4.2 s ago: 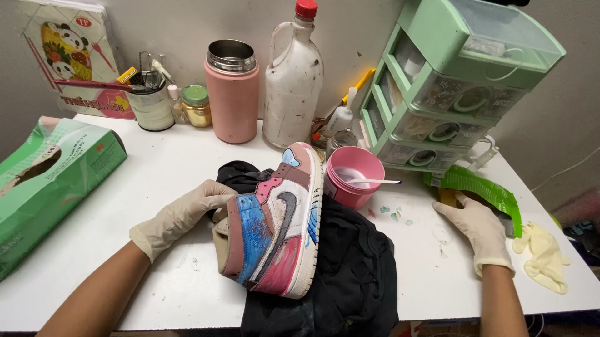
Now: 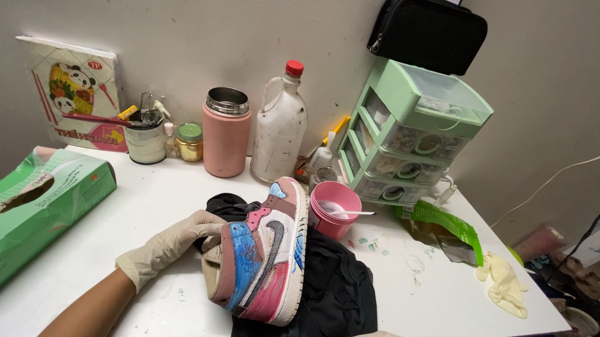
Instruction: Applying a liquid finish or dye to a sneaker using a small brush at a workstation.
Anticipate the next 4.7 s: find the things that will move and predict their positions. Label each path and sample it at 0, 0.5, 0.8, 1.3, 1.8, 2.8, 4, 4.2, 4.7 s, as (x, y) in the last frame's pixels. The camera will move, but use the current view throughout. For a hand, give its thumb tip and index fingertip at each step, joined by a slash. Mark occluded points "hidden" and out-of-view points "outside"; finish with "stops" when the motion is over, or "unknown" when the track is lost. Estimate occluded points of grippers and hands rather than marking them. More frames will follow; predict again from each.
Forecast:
white toothbrush: (351, 213) (351, 213) (351, 213) (351, 213) (351, 213) (352, 205) (342, 183) (342, 182) (341, 188)

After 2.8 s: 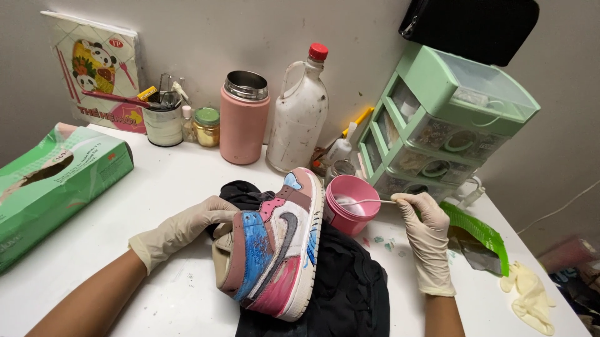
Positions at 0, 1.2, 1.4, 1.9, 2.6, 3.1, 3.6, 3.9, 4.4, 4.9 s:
white toothbrush: (371, 201) (362, 178) (362, 176) (360, 183) (364, 194) (378, 210) (388, 207) (386, 212) (353, 233) (337, 228)
left hand: (247, 222)/(226, 233) (247, 217)/(224, 230) (248, 215)/(225, 230) (248, 216)/(228, 230) (249, 215)/(242, 231) (248, 215)/(228, 231) (245, 216)/(227, 232) stops
right hand: (397, 198)/(394, 196) (359, 186)/(367, 191) (359, 189)/(366, 195) (371, 184)/(368, 190) (369, 195)/(381, 202) (392, 217)/(396, 226) (405, 211)/(394, 228) (396, 219)/(392, 221) (362, 240)/(360, 247) (345, 234)/(340, 243)

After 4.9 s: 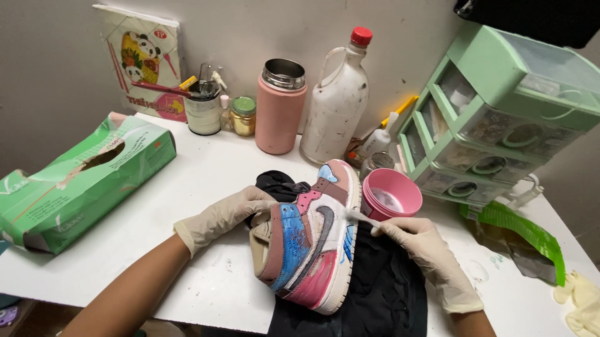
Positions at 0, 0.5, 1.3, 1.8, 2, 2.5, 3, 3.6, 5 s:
white toothbrush: (373, 223) (377, 234) (369, 239) (382, 218) (373, 238) (380, 221) (363, 248) (369, 240) (364, 244)
right hand: (380, 229)/(374, 238) (381, 239)/(376, 236) (382, 239)/(378, 231) (388, 228)/(382, 218) (382, 239)/(377, 232) (385, 230)/(388, 217) (377, 247)/(377, 227) (383, 241)/(384, 224) (375, 247)/(377, 227)

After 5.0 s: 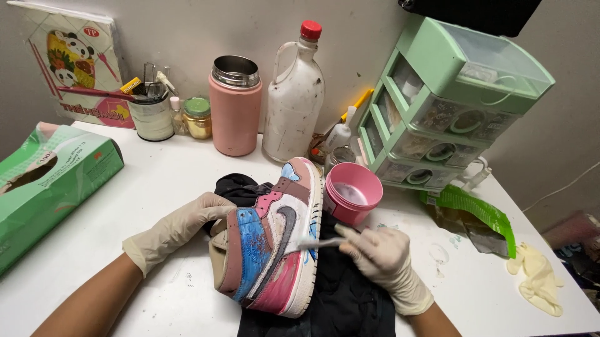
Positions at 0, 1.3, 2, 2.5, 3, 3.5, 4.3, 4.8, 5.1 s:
white toothbrush: (330, 242) (339, 225) (335, 231) (341, 229) (329, 242) (342, 223) (343, 222) (340, 227) (337, 223)
left hand: (238, 210)/(217, 230) (239, 211)/(218, 228) (238, 209)/(217, 230) (238, 210)/(217, 230) (243, 210)/(225, 227) (247, 208)/(227, 226) (241, 208)/(224, 225) (242, 210)/(225, 225) (247, 210)/(229, 228)
right hand: (341, 244)/(341, 224) (346, 232)/(347, 216) (345, 236)/(345, 218) (349, 237)/(349, 220) (343, 239)/(341, 225) (354, 229)/(351, 216) (352, 227)/(349, 217) (348, 233)/(345, 222) (344, 229)/(341, 219)

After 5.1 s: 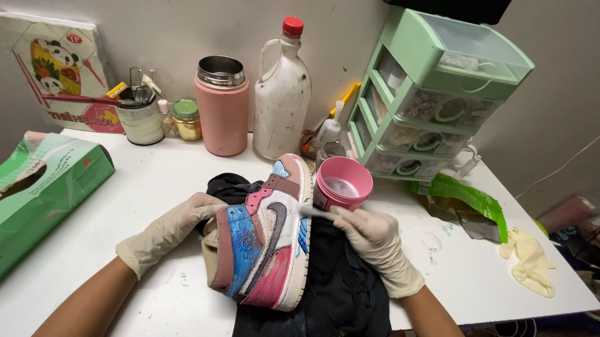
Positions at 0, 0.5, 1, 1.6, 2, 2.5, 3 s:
white toothbrush: (329, 215) (324, 235) (321, 228) (326, 226) (314, 242) (329, 224) (330, 225)
left hand: (240, 207)/(222, 226) (229, 206)/(221, 229) (228, 207)/(218, 231) (233, 205)/(213, 224) (231, 206)/(210, 225) (232, 205)/(212, 223) (238, 204)/(220, 222)
right hand: (337, 221)/(333, 211) (330, 239)/(325, 224) (331, 231)/(329, 217) (334, 231)/(332, 216) (328, 241)/(325, 222) (335, 229)/(333, 214) (340, 226)/(338, 217)

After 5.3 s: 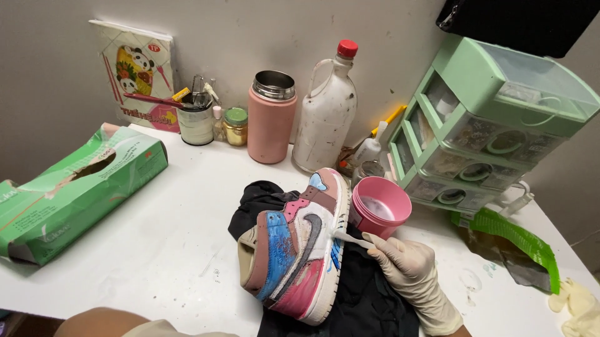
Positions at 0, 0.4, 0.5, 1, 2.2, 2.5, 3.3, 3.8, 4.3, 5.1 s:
white toothbrush: (362, 243) (360, 243) (363, 253) (352, 248) (342, 261) (347, 253) (350, 245) (345, 253) (354, 238) (341, 256)
right hand: (372, 250)/(369, 233) (372, 252)/(368, 236) (371, 257)/(364, 241) (362, 254)/(362, 236) (356, 263)/(358, 242) (360, 259)/(360, 238) (361, 250)/(365, 233) (359, 258)/(357, 237) (365, 249)/(364, 231) (357, 258)/(355, 238)

